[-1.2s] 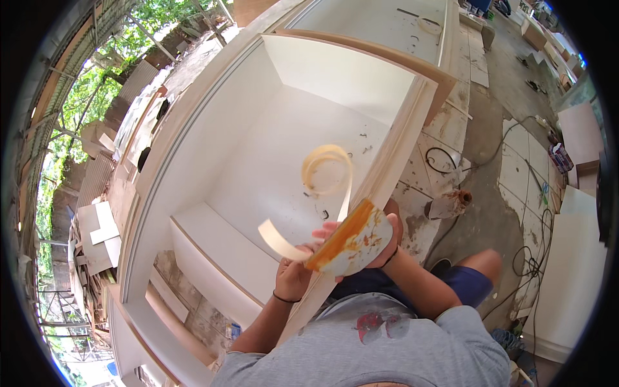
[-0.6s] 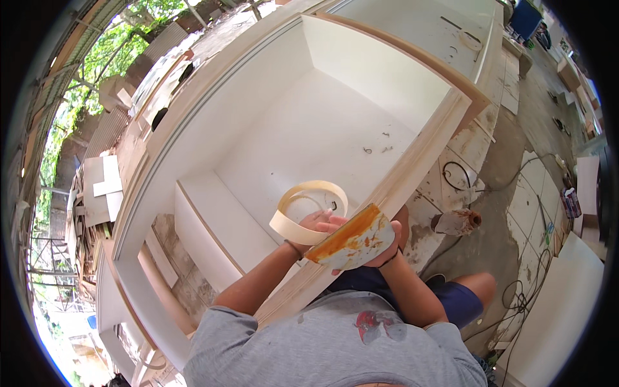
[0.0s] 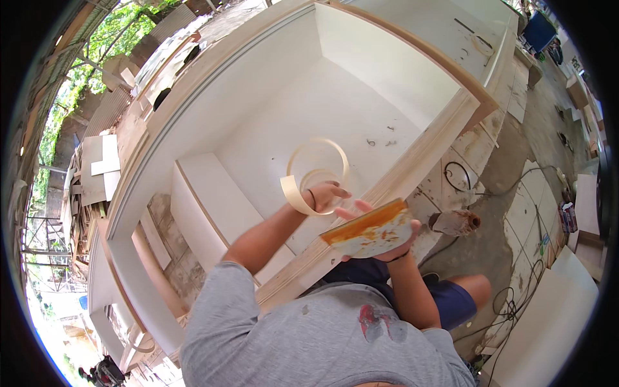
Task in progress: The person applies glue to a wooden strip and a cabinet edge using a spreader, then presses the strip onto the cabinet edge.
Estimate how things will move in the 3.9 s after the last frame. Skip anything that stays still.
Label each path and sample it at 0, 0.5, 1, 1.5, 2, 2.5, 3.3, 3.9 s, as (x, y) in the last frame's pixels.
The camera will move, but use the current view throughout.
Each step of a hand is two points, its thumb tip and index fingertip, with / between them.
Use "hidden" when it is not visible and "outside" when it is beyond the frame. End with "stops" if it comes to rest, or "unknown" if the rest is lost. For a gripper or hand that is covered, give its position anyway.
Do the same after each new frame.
curled light wood veneer strip: (314, 176) (337, 120) (352, 153) (365, 170) (371, 171) (379, 162) (383, 158) (388, 154)
white glue-stained spreader: (371, 231) (434, 233) (446, 194) (448, 173) (444, 169) (405, 191) (402, 186) (403, 185)
left hand: (349, 192)/(347, 195) (316, 174)/(330, 148) (313, 192)/(331, 168) (310, 220)/(331, 193) (337, 240)/(344, 200) (344, 240)/(345, 199) (347, 238)/(350, 200) (348, 239)/(353, 199)
right hand: (422, 219)/(366, 196) (480, 244)/(438, 200) (491, 221)/(464, 175) (485, 191)/(457, 156) (480, 178)/(445, 156) (404, 221)/(401, 184) (393, 216)/(396, 180) (395, 215)/(399, 180)

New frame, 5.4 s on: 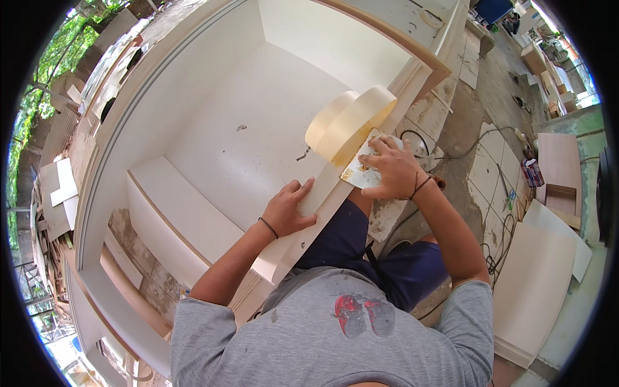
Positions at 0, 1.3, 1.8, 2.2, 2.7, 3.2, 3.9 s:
curled light wood veneer strip: (345, 131) (335, 135) (334, 138) (331, 140) (349, 131) (333, 138) (301, 171)
white glue-stained spreader: (370, 161) (346, 176) (348, 176) (357, 160) (374, 156) (378, 170) (348, 194)
left hand: (313, 216)/(311, 178) (320, 217)/(311, 186) (320, 215)/(309, 192) stops
right hand: (369, 193)/(365, 160) (342, 209)/(340, 172) (344, 209)/(343, 171) (357, 193)/(353, 156) (373, 187)/(368, 154) (378, 204)/(374, 170) (355, 235)/(337, 188)

